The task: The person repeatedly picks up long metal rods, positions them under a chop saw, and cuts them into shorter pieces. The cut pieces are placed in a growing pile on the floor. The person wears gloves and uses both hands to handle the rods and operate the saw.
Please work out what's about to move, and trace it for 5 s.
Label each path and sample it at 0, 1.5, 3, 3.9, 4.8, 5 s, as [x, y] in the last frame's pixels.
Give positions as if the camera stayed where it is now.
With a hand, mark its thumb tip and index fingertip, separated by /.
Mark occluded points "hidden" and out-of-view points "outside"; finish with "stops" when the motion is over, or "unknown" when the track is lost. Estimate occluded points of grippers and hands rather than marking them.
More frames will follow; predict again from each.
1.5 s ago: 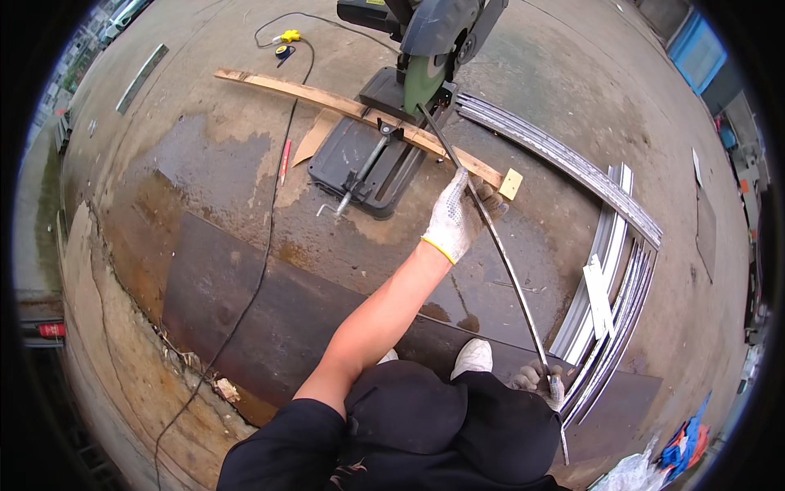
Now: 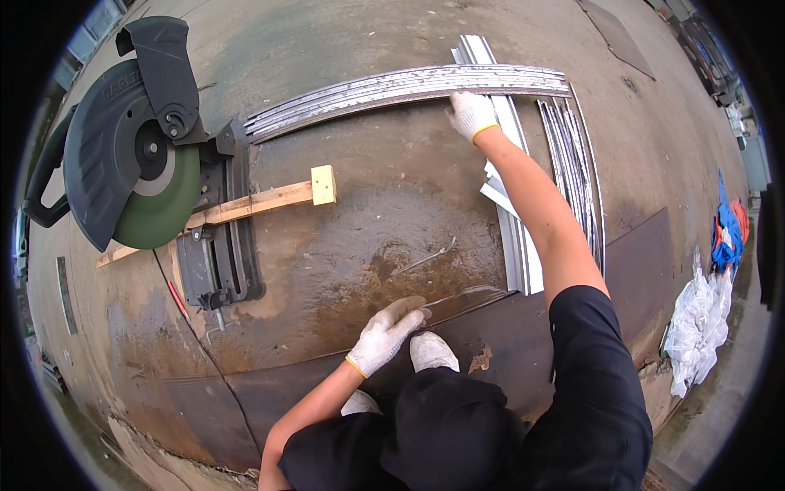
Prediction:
long thin metal rod: [411, 101] [355, 272] [344, 271] [338, 273] stops
left hand: [419, 315]/[422, 301] [348, 280]/[358, 280] [340, 274]/[343, 273] [319, 273]/[329, 268] [303, 271]/[317, 273] [301, 269]/[320, 266]
right hand: [447, 108]/[458, 101] [490, 355]/[486, 362] [476, 355]/[478, 353] [466, 360]/[470, 352] stops

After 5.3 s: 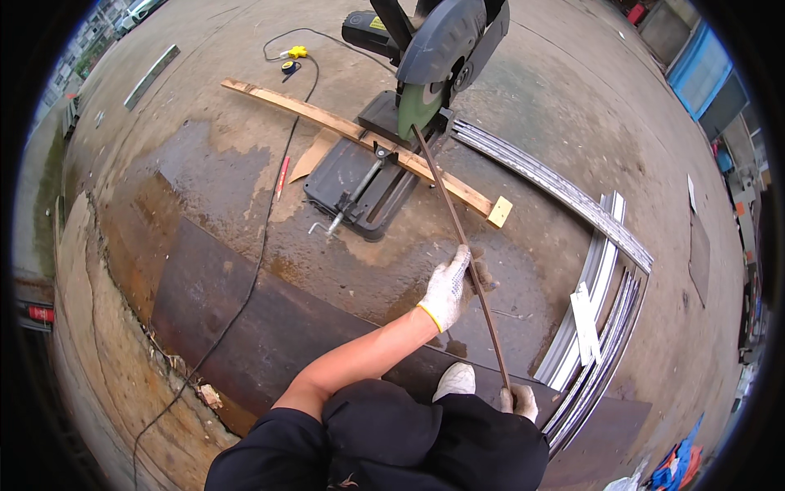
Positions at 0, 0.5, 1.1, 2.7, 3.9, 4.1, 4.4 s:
long thin metal rod: [475, 273] [474, 273] [483, 263] [560, 329] [478, 273] stops
left hand: [463, 247]/[477, 256] [462, 247]/[475, 256] [478, 235]/[486, 242] [556, 322]/[577, 352] [492, 272]/[485, 273] [487, 269]/[486, 269] [483, 266]/[484, 259]
right hand: [503, 394]/[509, 388] [507, 391]/[512, 387] [523, 385]/[528, 380] [701, 355]/[669, 372] [540, 409]/[531, 400] stops

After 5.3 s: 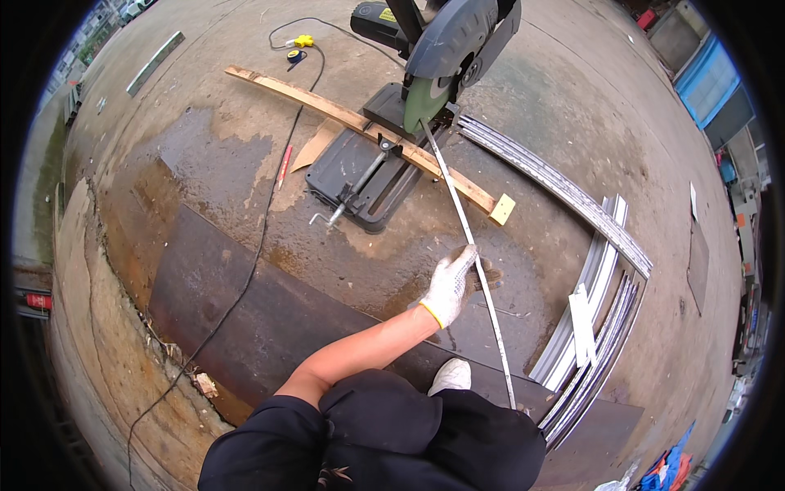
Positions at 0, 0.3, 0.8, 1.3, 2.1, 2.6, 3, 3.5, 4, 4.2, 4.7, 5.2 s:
long thin metal rod: [481, 271] [479, 272] [475, 275] [480, 273] [481, 276] [563, 315] [613, 383] [603, 365] hidden hidden hidden hidden
long thin metal rod: hidden hidden hidden hidden hidden hidden hidden hidden [563, 203] [561, 208] [559, 260] [493, 291]
left hand: [472, 250]/[480, 254] [469, 244]/[479, 255] [463, 244]/[478, 254] [456, 234]/[486, 250] [480, 255]/[477, 260] [434, 220]/[441, 209] [440, 227]/[450, 212] [470, 242]/[473, 236] [445, 228]/[448, 222] [442, 228]/[443, 226] [472, 252]/[477, 250] [494, 284]/[497, 287]
right hand: [534, 409]/[522, 406] [533, 407]/[520, 407] [533, 407]/[520, 409] [533, 406]/[518, 411] [541, 415]/[527, 397] [565, 418]/[567, 406] [582, 447]/[590, 437] [606, 389]/[599, 383] [590, 235]/[596, 234] [596, 235]/[597, 236] [581, 298]/[582, 304] [501, 415]/[496, 422]

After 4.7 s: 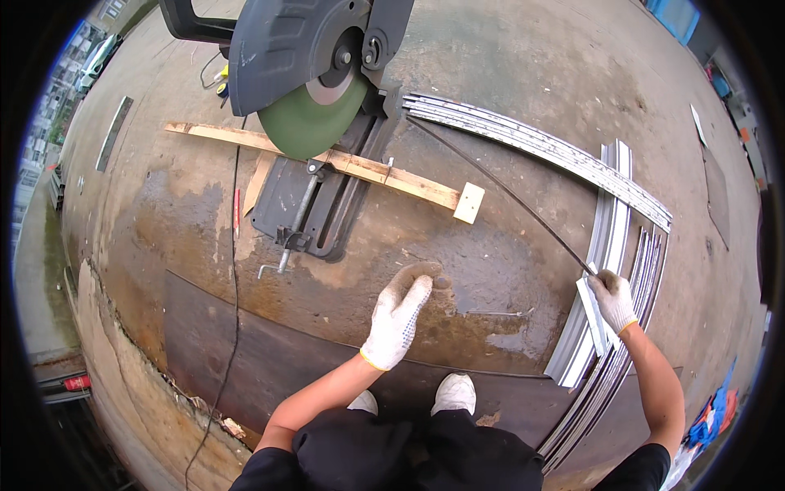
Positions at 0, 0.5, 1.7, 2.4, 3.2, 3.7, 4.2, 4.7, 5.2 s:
long thin metal rod: [558, 239] [475, 304] [449, 295] [450, 294] [457, 289] [439, 295] [438, 289] [432, 290] [424, 293]
left hand: [425, 279]/[437, 270] [465, 306]/[476, 303] [440, 294]/[448, 298] [443, 291]/[450, 291] [441, 291]/[449, 283] [439, 288]/[438, 284] [430, 284]/[433, 284] [420, 280]/[424, 275] [409, 274]/[417, 275]
right hand: [592, 281]/[594, 286] [511, 427]/[507, 434] [528, 430]/[517, 427] [525, 433]/[522, 426] [513, 419]/[518, 417] [516, 434]/[513, 421] [513, 423]/[512, 413] [493, 428]/[496, 419] [490, 428]/[494, 418]

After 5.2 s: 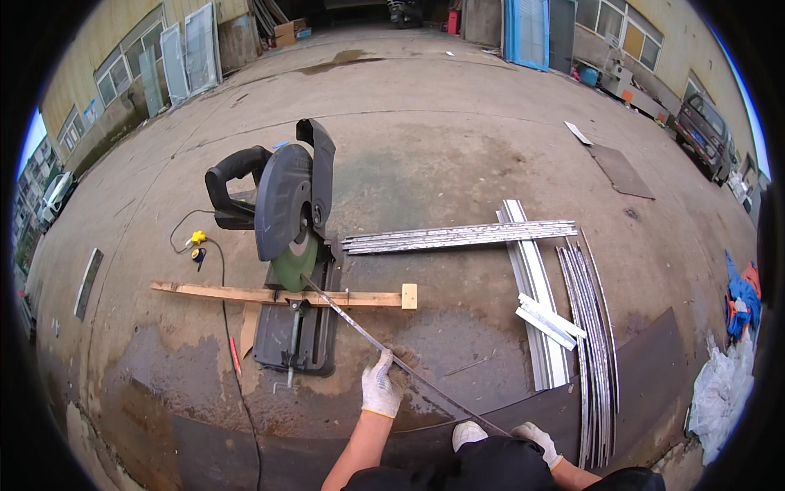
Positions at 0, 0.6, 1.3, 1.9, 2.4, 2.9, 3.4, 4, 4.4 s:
long thin metal rod: [405, 367] [407, 366] [422, 357] [421, 354] [511, 305] [605, 369] [495, 386] [436, 361] [423, 354]
left hand: [387, 350]/[393, 350] [383, 350]/[390, 348] [394, 347]/[397, 343] [392, 344]/[398, 335] [481, 403]/[496, 358] [487, 392]/[515, 392] [428, 357]/[448, 354] [421, 341]/[419, 349] [405, 326]/[403, 339]
right hand: [511, 443]/[511, 436] [511, 442]/[513, 432] [524, 438]/[525, 430] [526, 425]/[530, 418] [552, 414]/[555, 411] [586, 360]/[562, 363] [593, 378]/[571, 376] [571, 401]/[548, 404] [543, 404]/[523, 406]

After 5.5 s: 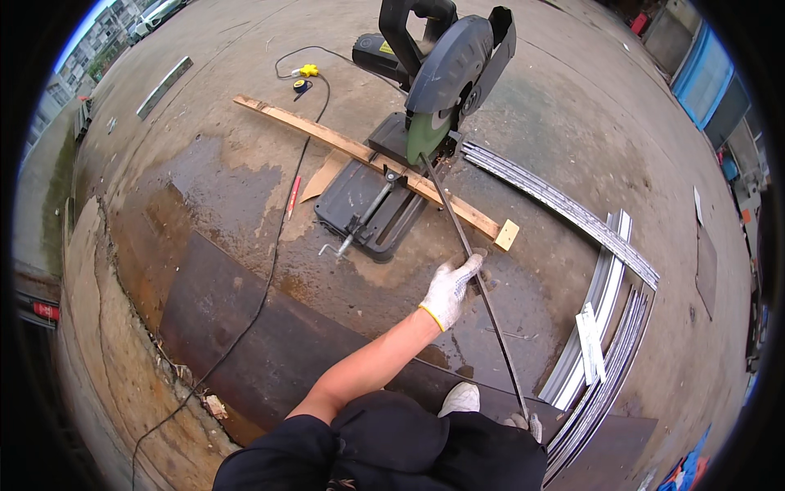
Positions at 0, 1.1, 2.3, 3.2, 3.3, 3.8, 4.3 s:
long thin metal rod: [483, 292] [485, 292] [493, 310] [588, 416] [591, 410] hidden hidden
long thin metal rod: hidden hidden hidden hidden hidden [572, 224] [585, 239]
left hand: [476, 257]/[479, 255] [469, 249]/[475, 252] [471, 244]/[485, 240] [507, 370]/[509, 364] [504, 369]/[505, 363] [500, 358]/[500, 352] [493, 343]/[490, 338]
right hand: [534, 418]/[525, 413] [539, 415]/[532, 409] [542, 417]/[533, 415] [579, 456]/[580, 440] [587, 447]/[586, 430] [592, 250]/[595, 248] [595, 253]/[598, 250]

